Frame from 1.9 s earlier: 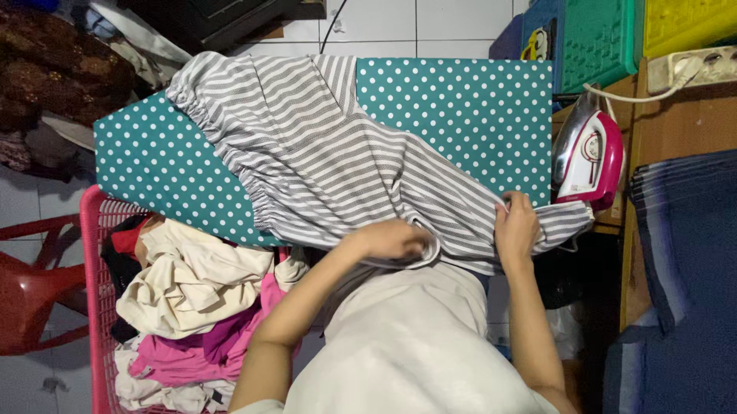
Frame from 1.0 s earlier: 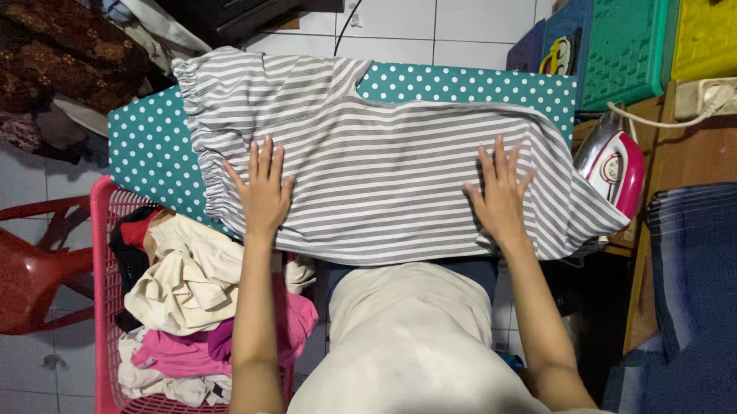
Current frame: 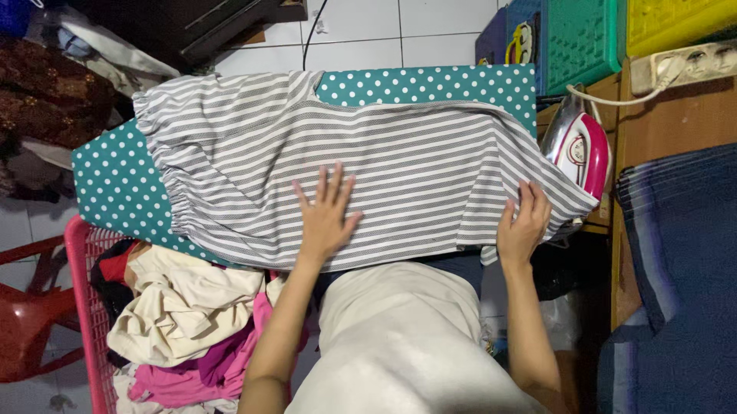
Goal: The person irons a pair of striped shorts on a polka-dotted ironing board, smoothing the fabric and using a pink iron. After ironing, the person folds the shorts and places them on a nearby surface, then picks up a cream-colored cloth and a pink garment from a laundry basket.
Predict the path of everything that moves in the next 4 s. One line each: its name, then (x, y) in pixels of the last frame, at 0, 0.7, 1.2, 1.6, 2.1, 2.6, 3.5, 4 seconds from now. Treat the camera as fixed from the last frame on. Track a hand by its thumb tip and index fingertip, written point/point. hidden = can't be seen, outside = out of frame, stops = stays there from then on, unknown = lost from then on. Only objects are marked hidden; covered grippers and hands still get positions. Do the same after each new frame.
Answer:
pink and white iron: (576, 152) (578, 146) (574, 195) (574, 236) (379, 193) (439, 190) (446, 136) (439, 145)
left hand: (364, 212)/(352, 174) (391, 222)/(389, 185) (392, 222)/(392, 185) (393, 224)/(394, 187) (340, 221)/(299, 205) (366, 169)/(360, 135) (366, 159)/(343, 127) (349, 183)/(325, 149)
right hand: (509, 201)/(522, 183) (584, 169)/(608, 160) (584, 190)/(616, 179) (576, 243)/(609, 222) (389, 213)/(407, 193) (443, 200)/(448, 165) (477, 142)/(475, 122) (467, 145)/(466, 131)

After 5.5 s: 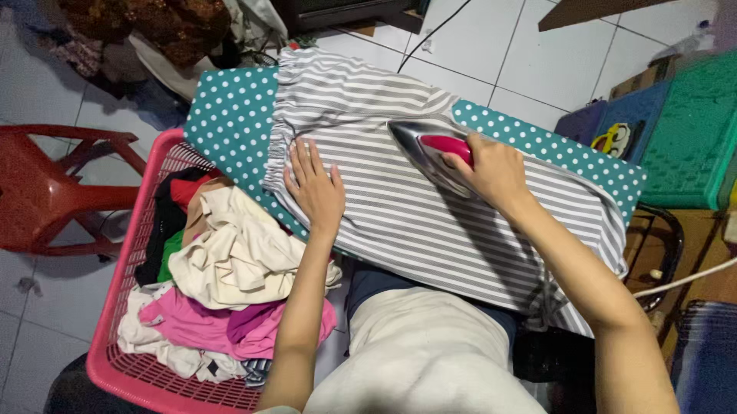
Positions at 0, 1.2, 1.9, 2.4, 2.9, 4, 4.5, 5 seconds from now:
gray and white striped shorts: (420, 178) (409, 191) (408, 186) (403, 183) (403, 183) (405, 181) (399, 181) (418, 185)
pink and white iron: (440, 154) (347, 162) (326, 173) (436, 160) (452, 229) (359, 243) (297, 213) (413, 256)
left hand: (333, 167)/(308, 142) (279, 196)/(277, 177) (285, 199)/(254, 177) (333, 187)/(324, 165) (313, 182)/(288, 157) (267, 202)/(235, 182) (243, 212)/(217, 203) (327, 191)/(327, 175)
right hand: (443, 156)/(467, 141) (349, 168)/(370, 148) (321, 180)/(344, 159) (438, 164)/(461, 153) (457, 241)/(479, 228) (356, 257)/(374, 237) (285, 226)/(308, 209) (414, 278)/(426, 256)

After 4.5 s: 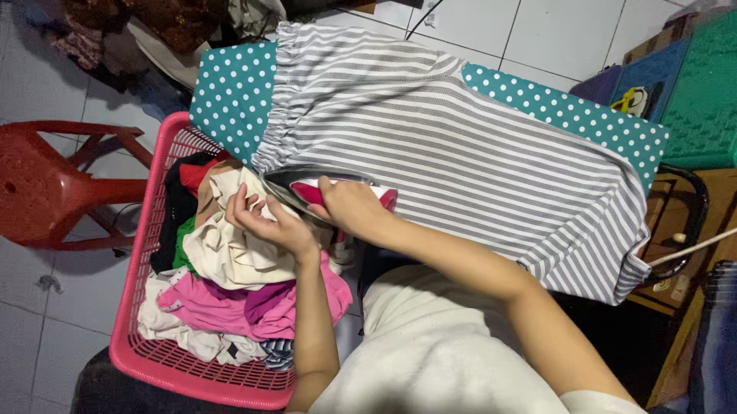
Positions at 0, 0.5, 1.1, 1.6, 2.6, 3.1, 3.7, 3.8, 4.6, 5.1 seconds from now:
gray and white striped shorts: (426, 155) (442, 160) (442, 160) (442, 160) (442, 160) (442, 160) (438, 165) (431, 163) (427, 153) (439, 149)
pink and white iron: (320, 195) (450, 232) (536, 141) (483, 101) (495, 143) (601, 186) (561, 220) (586, 218) (593, 185) (562, 217)
left hand: (267, 197)/(240, 188) (349, 171)/(349, 153) (407, 174)/(381, 140) (460, 215)/(452, 174) (447, 211)/(428, 175) (475, 206)/(477, 171) (415, 173)/(406, 137) (401, 163)/(392, 127) (423, 176)/(431, 142) (442, 161)/(423, 118)
right hand: (309, 210)/(331, 190) (445, 256)/(455, 233) (519, 150)/(542, 141) (459, 122)/(482, 105) (464, 157)/(488, 148) (575, 188)/(596, 194) (532, 228)/(542, 225) (558, 226)/(567, 226) (562, 197)/(584, 188) (532, 233)/(552, 222)

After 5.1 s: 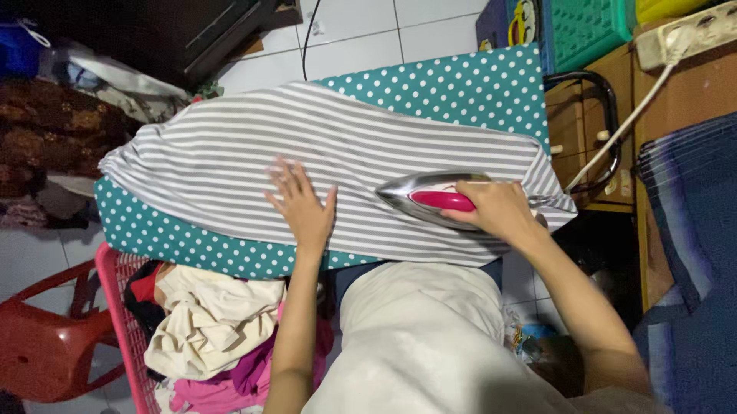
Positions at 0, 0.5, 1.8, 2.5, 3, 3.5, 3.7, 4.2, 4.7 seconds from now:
gray and white striped shorts: (328, 175) (334, 173) (390, 178) (430, 199) (435, 210) (419, 219) (416, 216) (456, 226) (486, 259)
pink and white iron: (438, 200) (580, 134) (590, 140) stops
left hand: (335, 184)/(296, 157) (313, 178)/(310, 163) (365, 185)/(348, 166) (378, 257)/(392, 221) (367, 290)/(384, 251) (327, 244)/(333, 207) (345, 235)/(350, 200) (414, 230)/(439, 192) (434, 229)/(455, 198)
right hand: (443, 213)/(461, 191) (587, 113)/(605, 127) (426, 191)/(423, 177) (450, 178)/(444, 139) (403, 166)/(386, 155) (431, 202)/(425, 172) (426, 198)/(412, 173) (479, 216)/(469, 178) (552, 309)/(558, 282)

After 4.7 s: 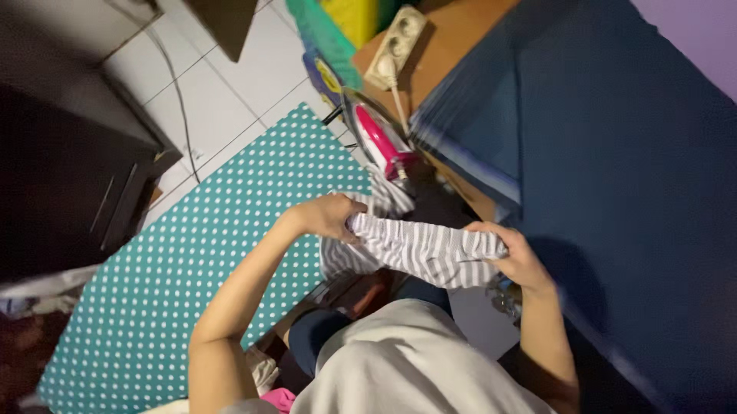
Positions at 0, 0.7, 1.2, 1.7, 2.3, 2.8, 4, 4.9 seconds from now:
gray and white striped shorts: (415, 247) (417, 249) (407, 195) (444, 159) (585, 120) (500, 64) (388, 109) (448, 159)
left hand: (354, 247)/(363, 214) (432, 262)/(450, 246) (381, 165)/(380, 165) (416, 70)/(419, 75) outside outside (426, 77)/(424, 41) (435, 160)/(472, 132)
right hand: (480, 258)/(471, 233) (437, 167)/(434, 157) (424, 155)/(420, 136) (506, 221)/(514, 194) (711, 172)/outside (606, 93)/(623, 91) (412, 208)/(417, 196) (430, 172)/(457, 164)

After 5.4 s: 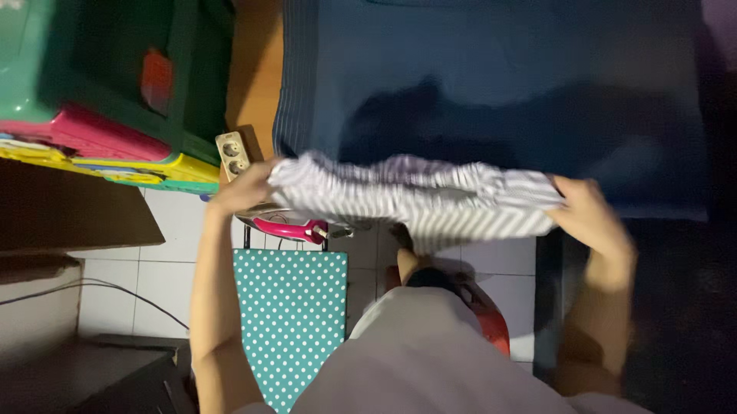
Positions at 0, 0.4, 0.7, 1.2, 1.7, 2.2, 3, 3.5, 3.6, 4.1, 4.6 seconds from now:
gray and white striped shorts: (420, 201) (421, 108) (403, 51) (388, 46) (384, 56) (439, 78) (447, 54) (371, 84) (369, 83) (379, 90) (378, 90)
left hand: (287, 188)/(292, 161) outside outside outside (292, 19)/outside (309, 166)/(296, 155) (343, 134)/(339, 122) (362, 120)/(372, 85) (362, 112)/(374, 91) (380, 124)/(388, 109) outside
right hand: (545, 206)/(536, 185) (614, 7)/(628, 9) outside outside (475, 20)/(477, 7) (392, 178)/(405, 163) (470, 141)/(475, 131) (476, 37)/(488, 39) (460, 25)/(465, 36) (500, 14)/(504, 15) outside

